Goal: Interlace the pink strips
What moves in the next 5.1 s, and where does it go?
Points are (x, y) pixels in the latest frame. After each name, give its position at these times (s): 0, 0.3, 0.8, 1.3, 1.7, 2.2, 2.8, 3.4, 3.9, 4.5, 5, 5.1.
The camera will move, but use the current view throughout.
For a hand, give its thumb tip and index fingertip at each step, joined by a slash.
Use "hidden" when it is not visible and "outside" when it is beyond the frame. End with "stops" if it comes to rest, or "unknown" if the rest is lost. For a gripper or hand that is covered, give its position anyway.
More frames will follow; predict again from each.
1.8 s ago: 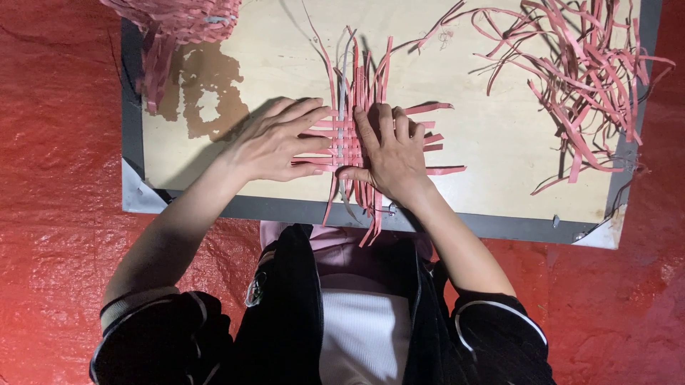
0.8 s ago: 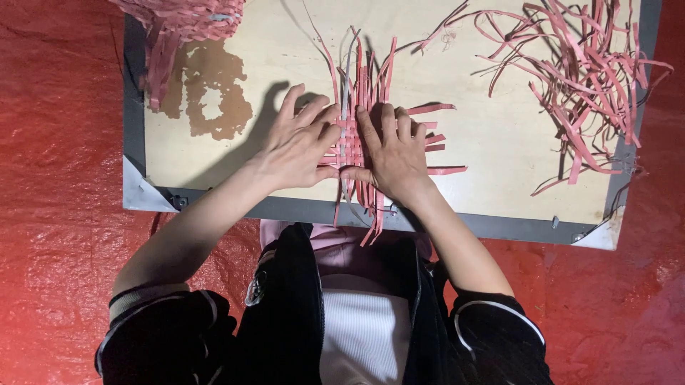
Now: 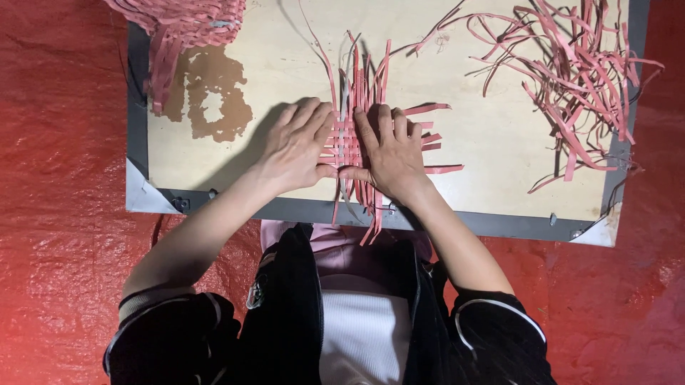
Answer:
left hand: (333, 176)/(332, 118) (334, 176)/(335, 118) (334, 171)/(347, 124) (332, 169)/(344, 122) (333, 171)/(346, 121) (341, 142)/(364, 116) (342, 133)/(362, 113) (352, 130)/(363, 115) (353, 129)/(364, 115) (350, 126)/(366, 109) (338, 135)/(374, 101) (335, 138)/(374, 100)
right hand: (339, 177)/(358, 111) (339, 178)/(357, 110) (355, 158)/(368, 106) (385, 152)/(387, 121) (382, 156)/(380, 127) (382, 159)/(380, 118) (382, 161)/(385, 121) (379, 163)/(382, 128) (378, 161)/(386, 128) (430, 104)/(431, 95) (545, 46)/(540, 49) (554, 41)/(555, 36)

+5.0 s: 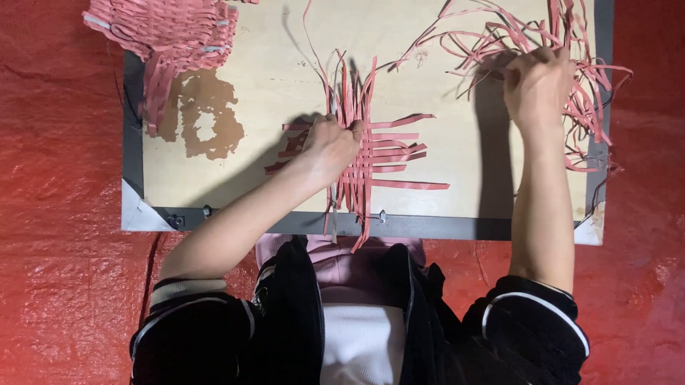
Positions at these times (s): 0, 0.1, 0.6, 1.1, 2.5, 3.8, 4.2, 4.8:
single pink strip: hidden (521, 60) (654, 42) (615, 43) (590, 17) (429, 188) (380, 174) (383, 179)
left hand: (329, 153)/(361, 120) (326, 156)/(361, 120) (329, 155)/(361, 117) (326, 154)/(361, 115) (326, 156)/(360, 118) (340, 145)/(357, 127) (344, 147)/(356, 131) (343, 153)/(357, 134)
right hand: (517, 64)/(513, 67) (523, 60)/(524, 55) outside/(644, 28) (621, 24)/(622, 33) outside/(608, 2) (430, 194)/(428, 187) (382, 184)/(386, 180) (381, 182)/(390, 181)

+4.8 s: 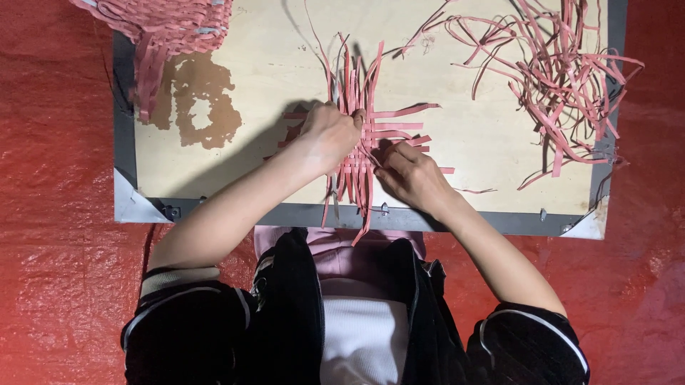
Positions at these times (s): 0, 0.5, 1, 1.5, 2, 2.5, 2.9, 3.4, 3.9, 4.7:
single pink strip: (381, 168) (382, 166) (391, 164) (431, 168) (408, 170) (413, 168) (395, 160) (390, 149) (395, 152) (394, 156)
left hand: (340, 141)/(355, 121) (358, 146)/(358, 117) (371, 160)/(359, 119) (373, 168)/(361, 118) (377, 174)/(363, 117) (380, 172)/(368, 126) (382, 172)/(367, 131) (382, 183)/(381, 144) (378, 178)/(391, 151) (377, 176)/(393, 159)
right hand: (379, 171)/(388, 171) (379, 170)/(388, 171) (381, 169)/(393, 166) (430, 173)/(429, 169) (412, 176)/(411, 173) (409, 155)/(404, 146) (387, 152)/(394, 148) (398, 130)/(403, 131) (408, 136)/(412, 141) (413, 141)/(418, 138)

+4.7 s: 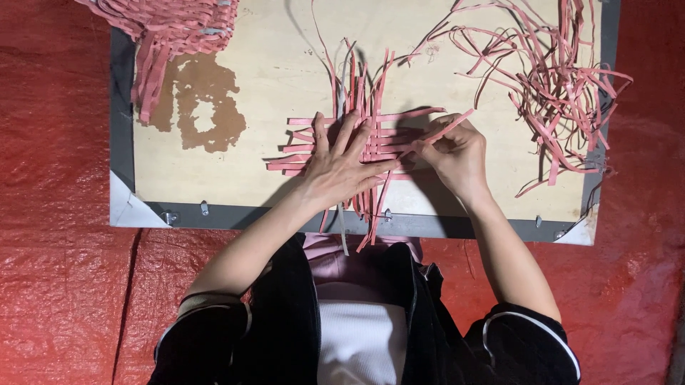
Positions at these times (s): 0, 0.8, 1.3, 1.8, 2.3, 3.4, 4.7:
right hand: (418, 146)/(423, 142) (417, 123)/(419, 123) (423, 119)/(427, 119) (421, 122)/(421, 120) (414, 119)/(418, 117) (410, 119)/(415, 119) (426, 115)/(431, 118)

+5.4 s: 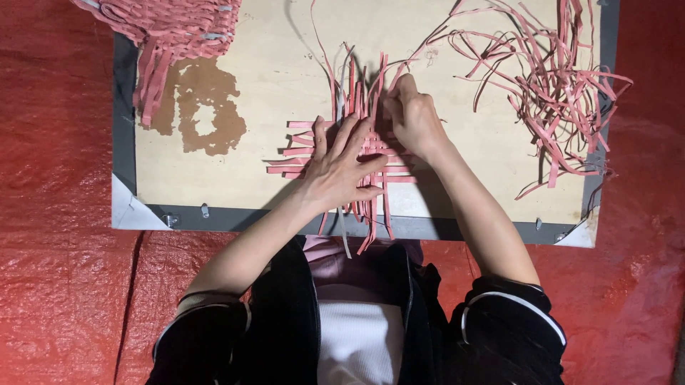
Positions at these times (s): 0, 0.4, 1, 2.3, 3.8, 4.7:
left hand: (378, 190)/(382, 160) (379, 187)/(380, 161) (379, 188)/(381, 161) (380, 173)/(367, 132) (343, 150)/(333, 134) (347, 148)/(343, 129)
right hand: (387, 103)/(392, 98) (390, 98)/(395, 92) (388, 174)/(386, 136) (377, 185)/(382, 144) (378, 182)/(373, 139) (378, 183)/(371, 129)

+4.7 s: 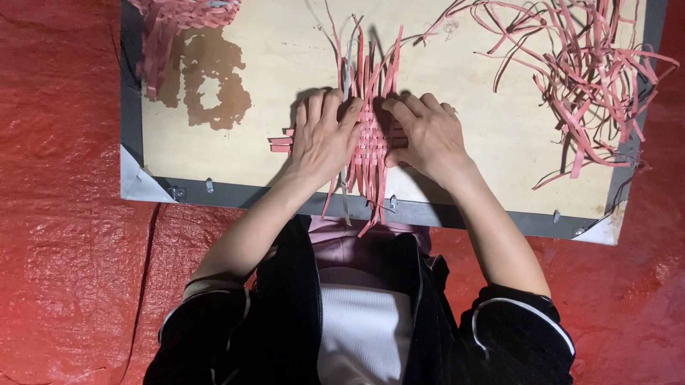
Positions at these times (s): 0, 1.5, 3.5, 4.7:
right hand: (391, 163)/(387, 106) (384, 161)/(386, 132) (535, 383)/(544, 364) (389, 162)/(395, 117)

